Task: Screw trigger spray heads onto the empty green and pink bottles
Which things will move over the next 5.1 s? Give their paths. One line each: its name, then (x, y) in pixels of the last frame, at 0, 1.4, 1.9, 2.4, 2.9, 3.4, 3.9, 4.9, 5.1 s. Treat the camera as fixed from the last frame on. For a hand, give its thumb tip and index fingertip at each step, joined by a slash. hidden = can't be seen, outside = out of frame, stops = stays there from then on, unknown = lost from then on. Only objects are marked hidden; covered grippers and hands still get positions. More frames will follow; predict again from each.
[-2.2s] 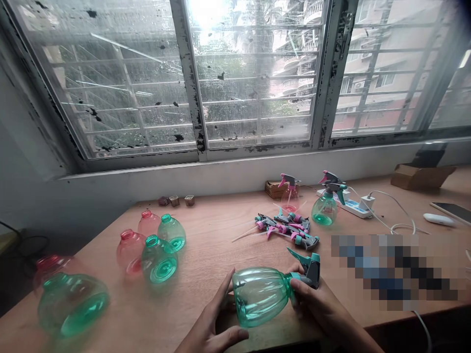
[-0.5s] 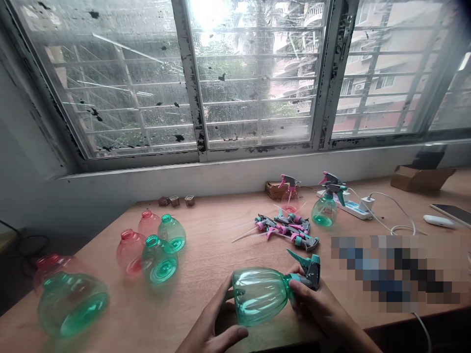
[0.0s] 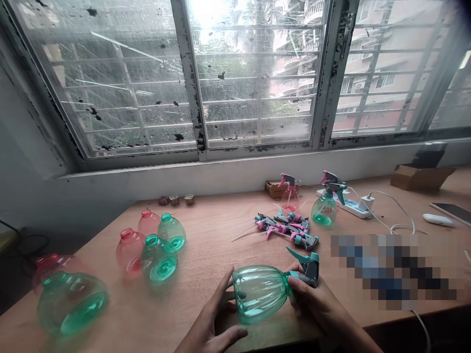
large green plastic bottle: (260, 293) (259, 296) (260, 294) (260, 296) (261, 298) (260, 298) (260, 295) (260, 305) (260, 306)
left hand: (246, 331)/(234, 269) (245, 331)/(237, 275) (243, 328)/(236, 273) (244, 330)/(235, 272) (243, 336)/(233, 273) (245, 339)/(233, 271) (245, 328)/(231, 269) (239, 323)/(239, 278) (242, 328)/(243, 279)

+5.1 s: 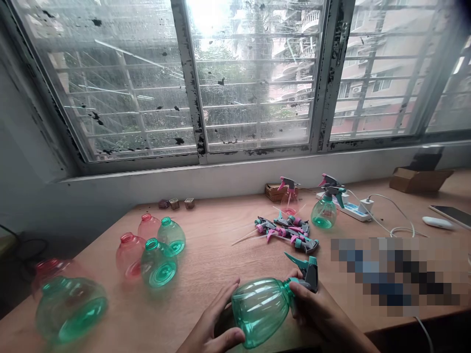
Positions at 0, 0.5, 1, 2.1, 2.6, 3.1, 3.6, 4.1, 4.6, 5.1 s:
large green plastic bottle: (261, 311) (259, 303) (258, 301) (260, 302) (257, 299) (260, 297) (260, 299) (262, 296) (258, 298) (259, 294)
left hand: (243, 334)/(243, 284) (242, 336)/(236, 279) (241, 337)/(234, 274) (240, 333)/(234, 278) (231, 321)/(230, 272) (239, 325)/(233, 273) (241, 328)/(234, 275) (237, 322)/(233, 276) (235, 321)/(233, 277) (230, 317)/(233, 278)

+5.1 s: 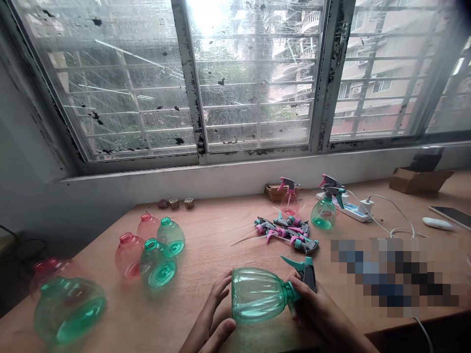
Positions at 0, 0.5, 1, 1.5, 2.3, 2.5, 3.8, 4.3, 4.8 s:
large green plastic bottle: (259, 295) (263, 289) (264, 288) (267, 294) (268, 302) (270, 306) (246, 333) (252, 338) (321, 261)
teal and grey trigger spray head: (305, 275) (308, 270) (310, 269) (307, 268) (311, 276) (306, 271) (317, 343) (333, 335) (353, 236)
left hand: (230, 318)/(233, 278) (233, 322)/(237, 280) (233, 322)/(242, 287) (225, 320)/(245, 301) (243, 335)/(241, 299) (237, 329)/(244, 308) (214, 322)/(228, 294) unknown
right hand: (289, 276)/(292, 291) (292, 269)/(293, 284) (293, 270)/(295, 286) (293, 270)/(298, 288) (296, 280)/(298, 290) (295, 277)/(301, 299) (295, 341)/(280, 325) (301, 316)/(290, 305) unknown

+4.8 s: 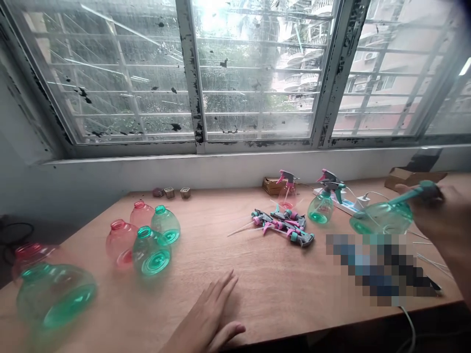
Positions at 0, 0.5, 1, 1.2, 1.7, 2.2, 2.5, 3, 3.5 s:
large green plastic bottle: (318, 254) (352, 219) (347, 219) stops
teal and grey trigger spray head: (353, 231) (360, 196) (355, 195) stops
small green plastic bottle: (152, 252) (152, 252) (152, 252) (152, 252) (151, 253) (199, 269) (218, 272) (221, 270) (240, 283)
teal and grey trigger spray head: (302, 239) (302, 239) (302, 239) (302, 239) (302, 239) (297, 262) (302, 265) (327, 271) (286, 289)
left hand: (236, 325)/(239, 277) (241, 328)/(246, 290) (231, 319)/(233, 269) (166, 243)/(156, 227) (162, 245)/(136, 224) (203, 271)/(192, 244) (221, 288)/(208, 253) (208, 287)/(217, 255) (220, 300)/(227, 262)

